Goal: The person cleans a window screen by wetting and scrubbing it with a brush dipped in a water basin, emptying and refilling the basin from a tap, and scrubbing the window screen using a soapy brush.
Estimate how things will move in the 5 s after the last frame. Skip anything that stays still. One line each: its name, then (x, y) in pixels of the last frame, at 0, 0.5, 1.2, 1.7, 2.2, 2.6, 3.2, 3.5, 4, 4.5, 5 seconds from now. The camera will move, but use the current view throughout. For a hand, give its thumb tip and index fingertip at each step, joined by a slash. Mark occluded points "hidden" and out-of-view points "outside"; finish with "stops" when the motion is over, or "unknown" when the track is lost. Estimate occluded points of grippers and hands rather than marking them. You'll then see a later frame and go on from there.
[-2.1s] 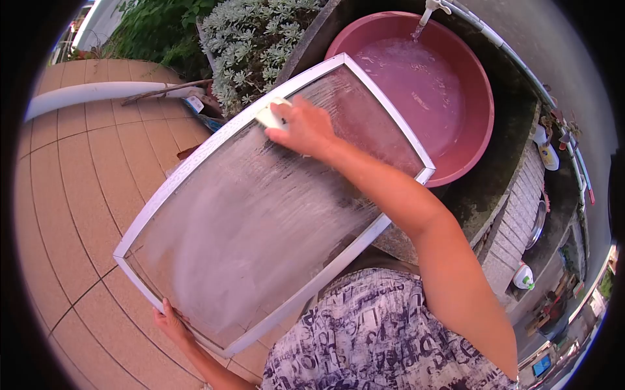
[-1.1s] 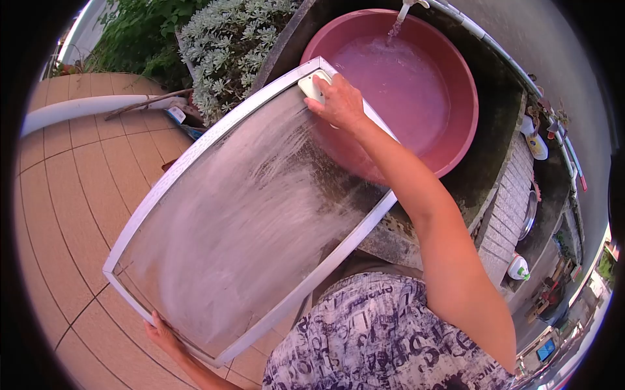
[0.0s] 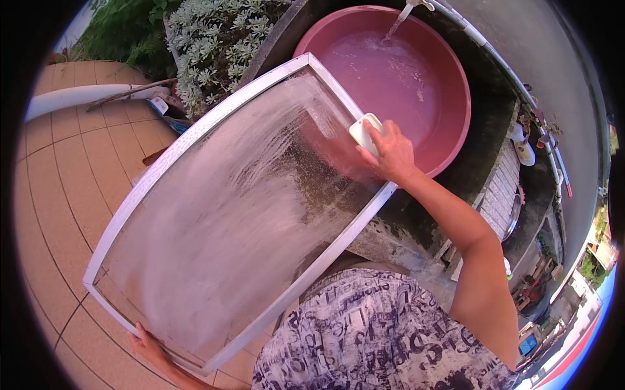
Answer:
white-framed window screen: (232, 203) (231, 213) (236, 220) (236, 230) (239, 226) (243, 229) (244, 228) (240, 224) stops
white scrub brush with green bristles: (372, 139) (379, 150) (321, 83) (331, 101) (341, 106) (315, 98) (314, 138) (263, 231) (238, 209) (253, 186) (313, 205)
left hand: (134, 322)/(142, 332) (132, 323)/(141, 334) (135, 328)/(145, 340) (135, 327)/(144, 336) (136, 330)/(147, 338) (140, 330)/(151, 339) (134, 324)/(146, 334) (133, 327)/(145, 337) (136, 330)/(147, 339) (137, 332)/(148, 340) (135, 334)/(149, 346)
right hand: (358, 143)/(363, 117) (361, 152)/(368, 126) (309, 93)/(322, 73) (321, 108)/(330, 93) (344, 97)/(341, 87) (320, 88)/(316, 79) (317, 132)/(311, 121) (268, 207)/(252, 198) (247, 190)/(228, 180) (265, 168)/(251, 159) (322, 185)/(310, 171)

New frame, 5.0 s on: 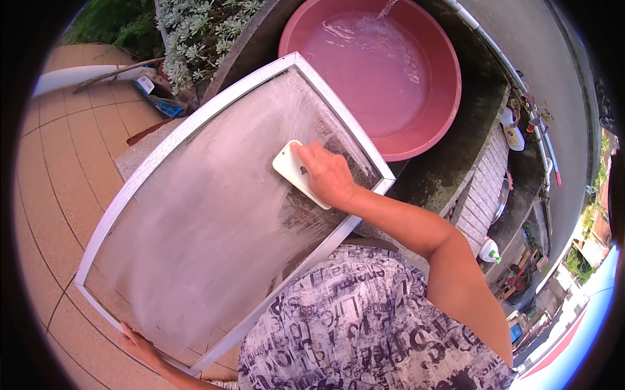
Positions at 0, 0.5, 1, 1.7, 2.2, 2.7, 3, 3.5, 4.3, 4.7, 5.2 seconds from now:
white-framed window screen: (222, 197) (219, 202) (216, 202) (216, 205) (217, 198) (208, 182) (208, 174) (207, 173) (208, 188) (211, 191) (216, 200)
white scrub brush with green bristles: (302, 174) (373, 176) (362, 152) (390, 176) (381, 171) (300, 241) (309, 218) (289, 181) (256, 201) (268, 169) (227, 158)
left hand: (119, 322)/(134, 334) (122, 334)/(134, 342) (126, 346)/(140, 354) (128, 350)/(145, 363) (126, 343)/(142, 354) (106, 303)/(120, 316) (101, 289)/(113, 303) (102, 298)/(114, 311) (113, 319)/(127, 330) (120, 321)/(134, 332) (129, 330)/(142, 340)
right hand: (311, 152)/(299, 137) (380, 163)/(371, 147) (367, 141)/(359, 123) (394, 163)/(385, 149) (379, 159)/(370, 148) (303, 220)/(287, 213) (312, 192)/(295, 184) (293, 153)/(280, 144) (271, 169)/(256, 161) (277, 148)/(263, 137) (236, 138)/(230, 134)

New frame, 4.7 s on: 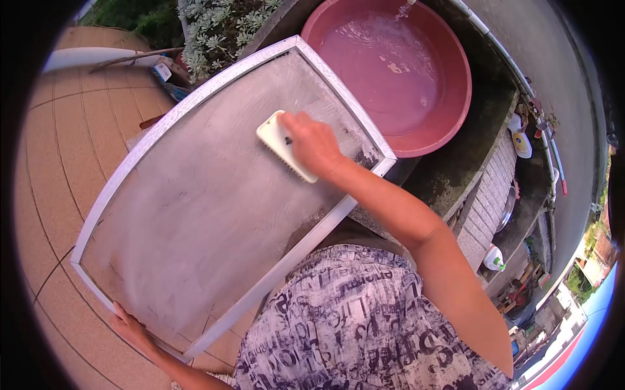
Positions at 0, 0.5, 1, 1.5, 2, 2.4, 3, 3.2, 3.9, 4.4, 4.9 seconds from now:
white-framed window screen: (221, 179) (225, 189) (233, 200) (236, 197) (234, 200) (232, 184) (229, 183) (230, 186) (231, 198) (213, 177) (216, 158)
white scrub brush with green bristles: (287, 145) (246, 132) (301, 52) (355, 113) (363, 157) (334, 174) (336, 52) (336, 52) (382, 61) (291, 152) (243, 255)
left hand: (113, 303)/(127, 316) (121, 313)/(134, 326) (129, 316)/(140, 328) (129, 313)/(138, 321) (125, 313)/(139, 327) (122, 307)/(136, 321) (113, 302)/(126, 318) (114, 304)/(125, 318) (105, 326)/(119, 339) (100, 287)/(111, 301) (93, 256)/(101, 271)
right hand: (294, 134)/(281, 122) (254, 120)/(248, 116) (312, 44)/(305, 39) (363, 100)/(354, 93) (376, 142)/(368, 125) (346, 158)/(338, 144) (365, 90)/(367, 71) (343, 66)/(359, 52) (380, 73)/(389, 71) (314, 156)/(314, 130) (258, 250)/(222, 242)

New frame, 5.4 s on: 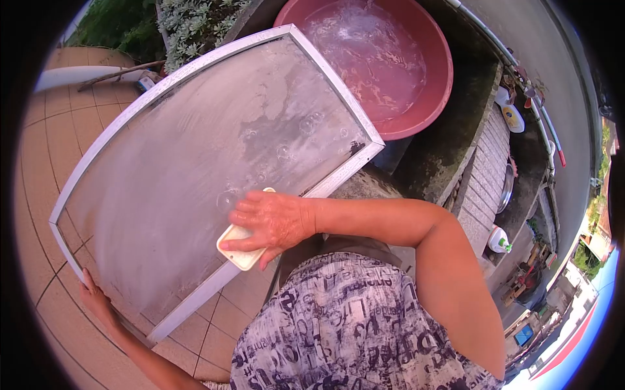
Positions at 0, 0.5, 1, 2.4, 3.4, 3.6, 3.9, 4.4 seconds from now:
white-framed window screen: (203, 163) (203, 163) (201, 165) (202, 177) (214, 195) (215, 194) (194, 162) (258, 158)
white scrub brush with green bristles: (249, 234) (325, 164) (370, 120) (295, 56) (236, 121) (337, 52) (385, 48) (552, 119)
left hand: (83, 267)/(94, 283) (80, 274)/(92, 290) (77, 277)/(90, 294) (83, 286)/(94, 299) (90, 292)/(100, 307) (89, 293)/(101, 309) (73, 322)/(90, 326) (80, 304)/(79, 275)
right hand: (280, 228)/(249, 197) (330, 185)/(312, 147) (357, 161)/(342, 126) (294, 86)/(291, 61) (253, 148)/(248, 116) (329, 65)/(334, 60) (372, 43)/(356, 47) (498, 97)/(470, 54)

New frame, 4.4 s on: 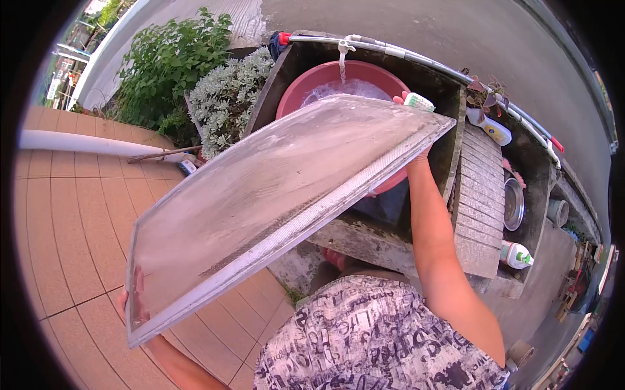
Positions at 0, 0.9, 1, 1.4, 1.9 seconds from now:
white-framed window screen: (262, 191) (251, 219) (250, 217) (251, 215) (248, 223)
white scrub brush with green bristles: (419, 102) (281, 248) (317, 212) (299, 241) (346, 203)
left hand: (119, 295)/(127, 276) (157, 304)/(161, 311) (160, 299)/(163, 307) (158, 296)/(160, 304) (149, 307)/(152, 314)
right hand: (433, 115)/(405, 94) (284, 268)/(262, 234) (317, 231)/(298, 200) (313, 247)/(287, 216) (353, 206)/(336, 178)

